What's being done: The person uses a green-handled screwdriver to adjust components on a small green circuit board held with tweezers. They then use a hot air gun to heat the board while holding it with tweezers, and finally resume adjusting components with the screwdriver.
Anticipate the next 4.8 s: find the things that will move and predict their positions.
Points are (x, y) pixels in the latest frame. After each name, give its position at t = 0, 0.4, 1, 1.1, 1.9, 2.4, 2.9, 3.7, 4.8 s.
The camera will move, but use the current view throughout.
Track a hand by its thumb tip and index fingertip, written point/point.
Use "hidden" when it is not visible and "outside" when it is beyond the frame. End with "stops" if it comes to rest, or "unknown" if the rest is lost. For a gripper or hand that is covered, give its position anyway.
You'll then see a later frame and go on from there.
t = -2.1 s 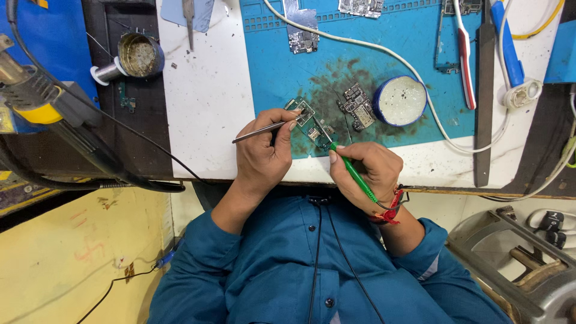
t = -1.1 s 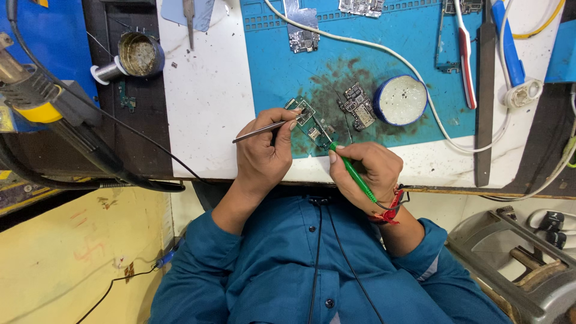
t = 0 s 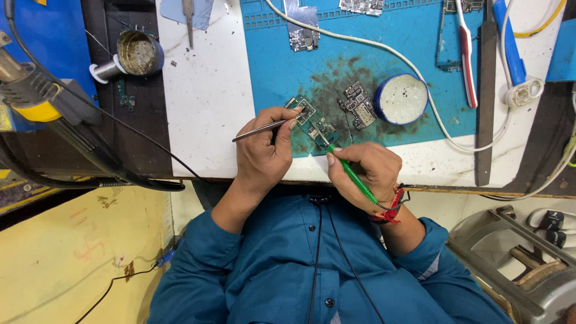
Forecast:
green-handled screwdriver-like tool: (347, 169) (347, 169) (354, 173) (363, 170) (343, 160) (354, 159) (352, 173) (350, 172) (348, 170)
right hand: (331, 157)/(338, 152) (331, 157)/(338, 154) (337, 159)/(344, 155) (347, 156)/(354, 153) (322, 155)/(331, 130) (339, 146)/(342, 130) (338, 158)/(347, 158) stops

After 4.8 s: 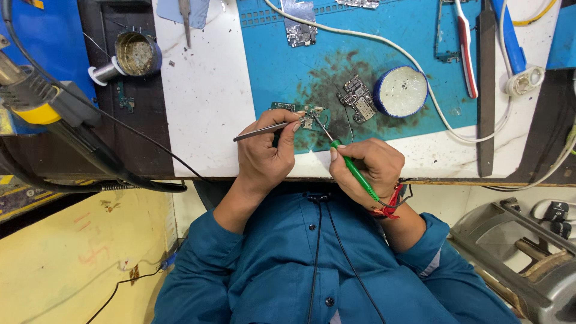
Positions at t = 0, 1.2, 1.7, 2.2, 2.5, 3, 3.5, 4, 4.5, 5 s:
green-handled screwdriver-like tool: (348, 163) (349, 164) (359, 161) (335, 153) (322, 154) (305, 144) (343, 152) (341, 171) stops
metal tweezers: (266, 130) (266, 129) (255, 129) (231, 135) (220, 140) (205, 145) (244, 139) (255, 139) stops
small green circuit board: (301, 115) (301, 115) (304, 116) (305, 114) (303, 115) (289, 136) (305, 129) (308, 124) stops
left hand: (297, 121)/(296, 116) (297, 120)/(295, 116) (288, 119)/(285, 112) (259, 123)/(253, 115) (245, 127)/(239, 118) (226, 131)/(223, 123) (273, 130)/(269, 122) (284, 127)/(281, 122) stops
right hand: (334, 150)/(344, 149) (334, 153)/(344, 152) (340, 146)/(340, 135) (308, 149)/(318, 124) (305, 148)/(305, 125) (297, 145)/(284, 121) (322, 149)/(329, 114) (325, 158)/(335, 155) (322, 159)/(331, 155) (322, 160)/(330, 156)

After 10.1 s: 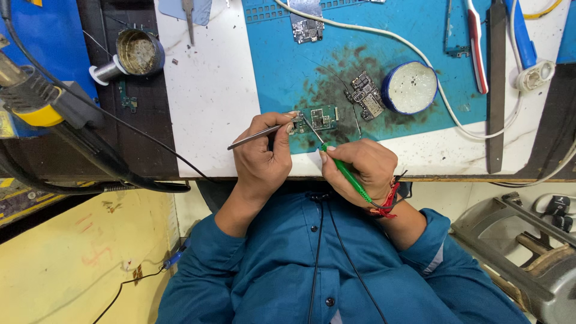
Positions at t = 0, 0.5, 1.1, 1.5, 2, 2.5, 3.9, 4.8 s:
green-handled screwdriver-like tool: (340, 167) (341, 167) (342, 168) (341, 168) (341, 168) (340, 168) (356, 163) (353, 172)
right hand: (325, 156)/(333, 150) (325, 155)/(334, 152) (325, 156)/(333, 152) (326, 156)/(335, 153) (324, 156)/(332, 153) (325, 156)/(333, 153) (340, 150)/(348, 146) (337, 158)/(346, 157)

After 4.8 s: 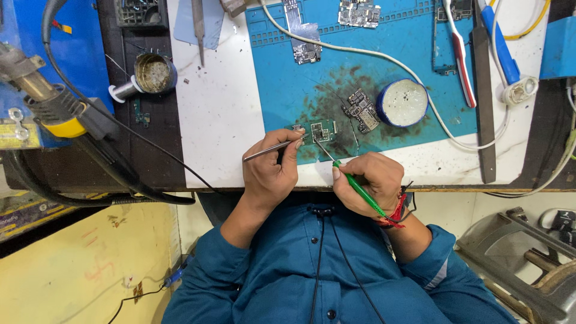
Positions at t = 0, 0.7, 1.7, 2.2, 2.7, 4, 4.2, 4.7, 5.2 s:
green-handled screwdriver-like tool: (353, 182) (331, 161) (352, 168) (348, 174) (349, 170) stops
metal tweezers: (272, 148) (261, 154) (264, 157) (269, 158) stops
left hand: (298, 139)/(296, 134) (289, 142)/(284, 138) (294, 141)/(293, 133) (297, 142)/(299, 135) stops
right hand: (337, 168)/(346, 168) (322, 154)/(319, 131) (334, 159)/(333, 138) (334, 161)/(340, 157) stops

